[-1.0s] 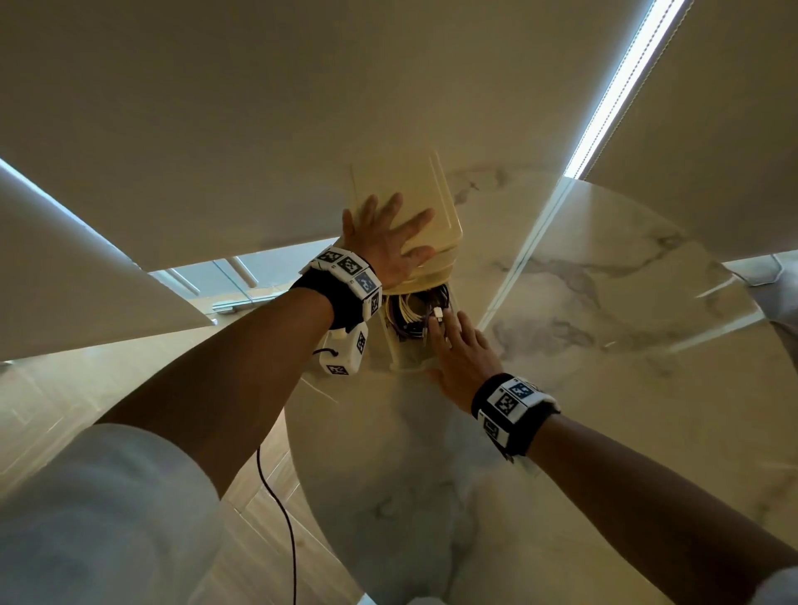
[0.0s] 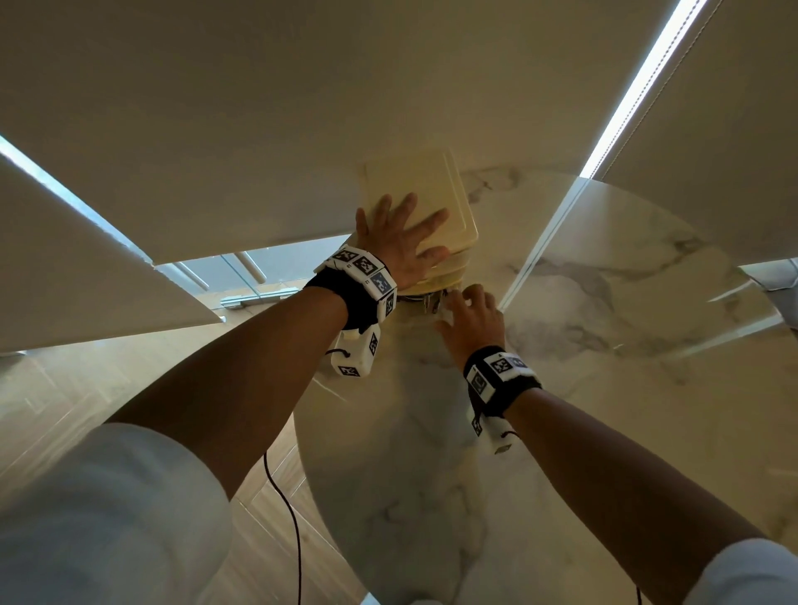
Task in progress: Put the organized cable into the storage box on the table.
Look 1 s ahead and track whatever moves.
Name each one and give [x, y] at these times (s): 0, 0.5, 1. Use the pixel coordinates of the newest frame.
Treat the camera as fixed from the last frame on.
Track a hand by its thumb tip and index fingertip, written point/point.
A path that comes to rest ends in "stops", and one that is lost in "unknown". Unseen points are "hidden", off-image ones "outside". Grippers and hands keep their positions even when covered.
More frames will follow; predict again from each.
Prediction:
translucent plastic storage box drawer: [426, 311] [429, 290] [424, 294]
right hand: [439, 329]/[448, 301] [433, 293]/[460, 270] [452, 305]/[471, 278]

